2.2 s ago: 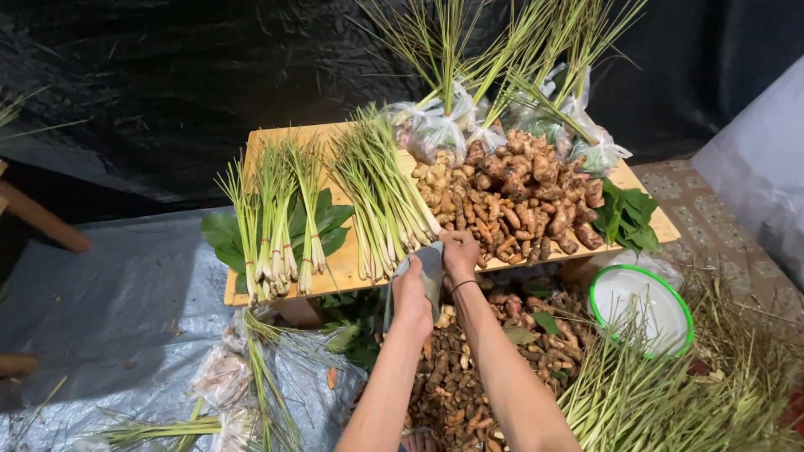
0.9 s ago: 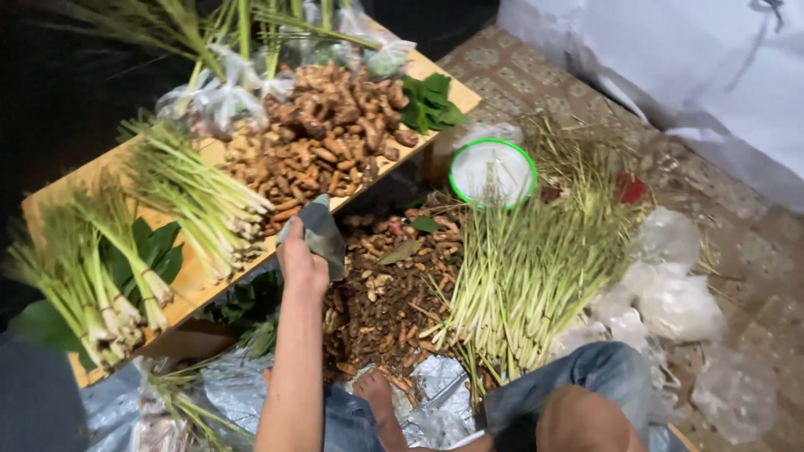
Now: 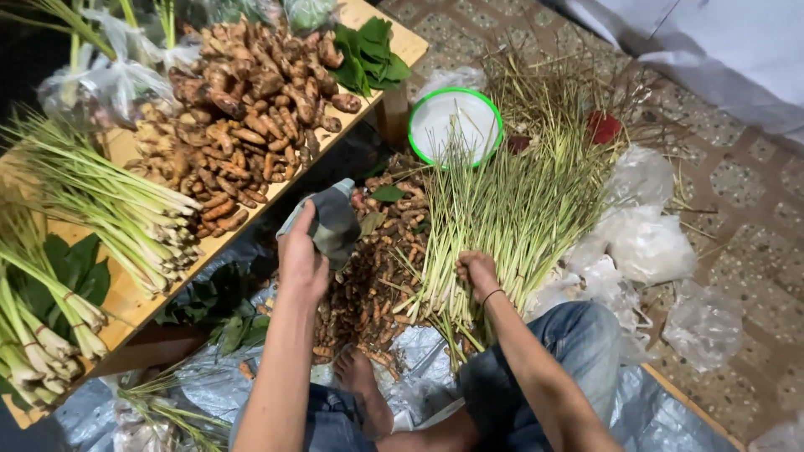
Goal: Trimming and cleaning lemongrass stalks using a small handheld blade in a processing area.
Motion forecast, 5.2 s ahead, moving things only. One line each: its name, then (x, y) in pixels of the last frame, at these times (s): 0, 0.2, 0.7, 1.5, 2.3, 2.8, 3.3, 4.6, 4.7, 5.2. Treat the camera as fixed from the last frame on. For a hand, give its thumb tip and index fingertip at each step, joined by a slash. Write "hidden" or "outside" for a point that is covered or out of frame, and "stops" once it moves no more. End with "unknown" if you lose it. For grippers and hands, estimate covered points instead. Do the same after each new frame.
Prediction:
grey-blue cloth: (329, 220) (340, 220) (343, 220) (329, 223) (315, 224) (317, 222) (321, 230) (360, 264) stops
single lemongrass stalk: hidden hidden hidden hidden hidden (445, 243) (445, 217) (329, 190) (331, 193) (334, 196)
left hand: (309, 201)/(322, 204) (323, 200)/(332, 204) (331, 206)/(338, 211) (325, 198)/(320, 207) (302, 212)/(319, 212) (303, 206)/(308, 209) (302, 203)/(305, 208) (365, 257)/(373, 245) stops
right hand: (463, 257)/(460, 257) (449, 271)/(447, 271) (442, 288)/(447, 288) (434, 284)/(431, 289) (428, 293)/(437, 285) (435, 280)/(439, 285) (452, 268)/(449, 267) (411, 313)/(394, 303) (411, 316)/(401, 302) (411, 314)/(410, 303)

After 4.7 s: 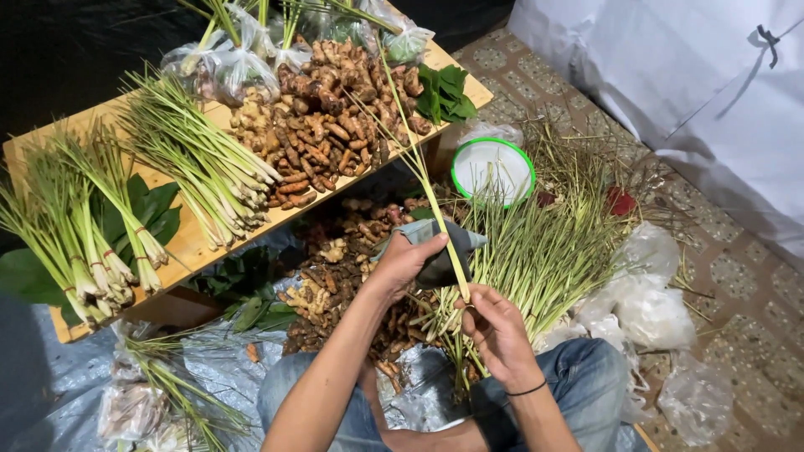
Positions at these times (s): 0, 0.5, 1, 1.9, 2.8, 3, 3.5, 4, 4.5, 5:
grey-blue cloth: (437, 250) (439, 247) (440, 249) (441, 248) (427, 245) (427, 244) (428, 249) (424, 246) stops
single lemongrass stalk: (427, 185) (428, 188) (429, 183) (429, 175) (416, 166) (416, 166) (424, 166) (410, 165) (401, 167) (398, 169)
left hand: (445, 242)/(449, 233) (447, 237)/(451, 232) (449, 241)/(453, 229) (455, 245)/(446, 230) (450, 239)/(438, 231) (453, 237)/(440, 227) (457, 246)/(443, 230) (450, 242)/(437, 232) (449, 238)/(437, 231) (432, 235)/(427, 228)
right hand: (477, 298)/(466, 287) (474, 298)/(472, 290) (468, 299)/(466, 289) (459, 280)/(458, 279) (456, 275)/(454, 273) (455, 272)/(453, 269) (451, 279)/(450, 278) (462, 270)/(460, 275) (448, 271)/(447, 268) (445, 273)/(443, 267)

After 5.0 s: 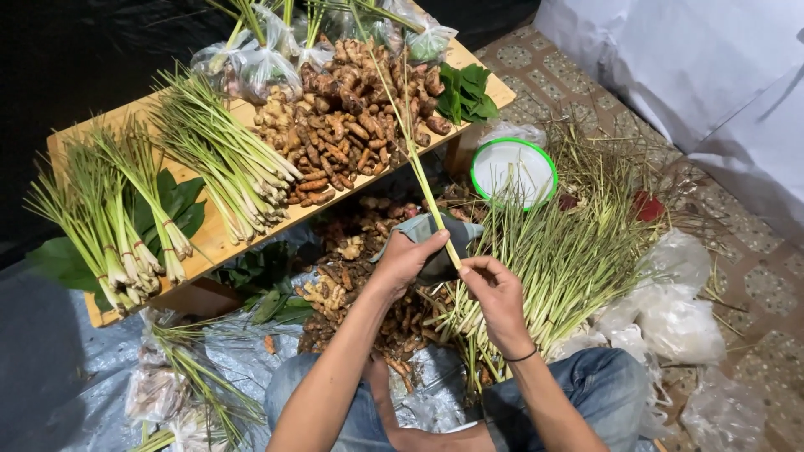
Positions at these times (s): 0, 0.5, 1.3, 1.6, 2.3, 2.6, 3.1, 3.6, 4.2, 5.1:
grey-blue cloth: (437, 244) (439, 247) (429, 237) (427, 234) (424, 229) (420, 223) (420, 226) (410, 227) (413, 225) (433, 226)
single lemongrass stalk: (417, 166) (419, 165) (415, 169) (417, 180) (409, 176) (417, 177) (425, 186) (426, 189) (426, 187) (435, 194)
left hand: (449, 232)/(445, 225) (451, 233)/(445, 228) (439, 227)/(441, 222) (438, 227)/(440, 222) (435, 217)/(436, 219) (433, 210)/(437, 211) (435, 210)/(438, 215) (432, 211)/(434, 220) (431, 210)/(433, 223) (433, 209)/(440, 205)
right hand: (461, 270)/(459, 264) (462, 273)/(465, 265) (465, 273)/(458, 266) (466, 275)/(458, 267) (474, 287)/(466, 280) (478, 292)/(471, 288) (478, 299)/(470, 298) (471, 300)/(457, 301) (466, 303)/(460, 297) (461, 309)/(458, 303)

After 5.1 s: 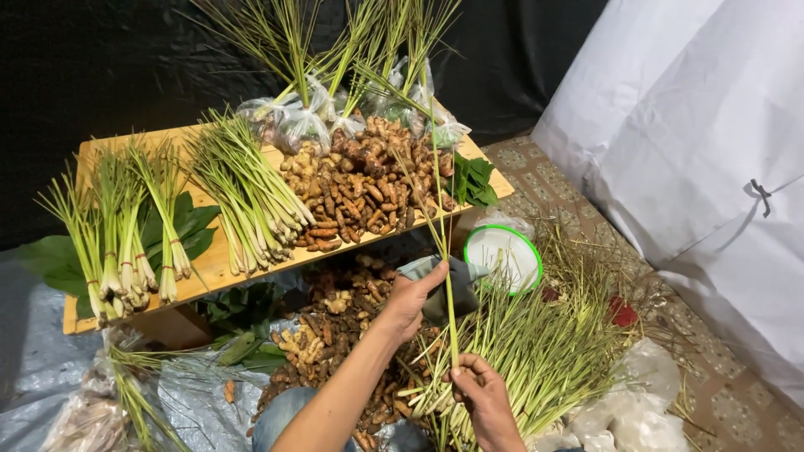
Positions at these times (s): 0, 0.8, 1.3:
right hand: (454, 371)/(450, 364) (456, 369)/(453, 363) (467, 359)/(466, 354)

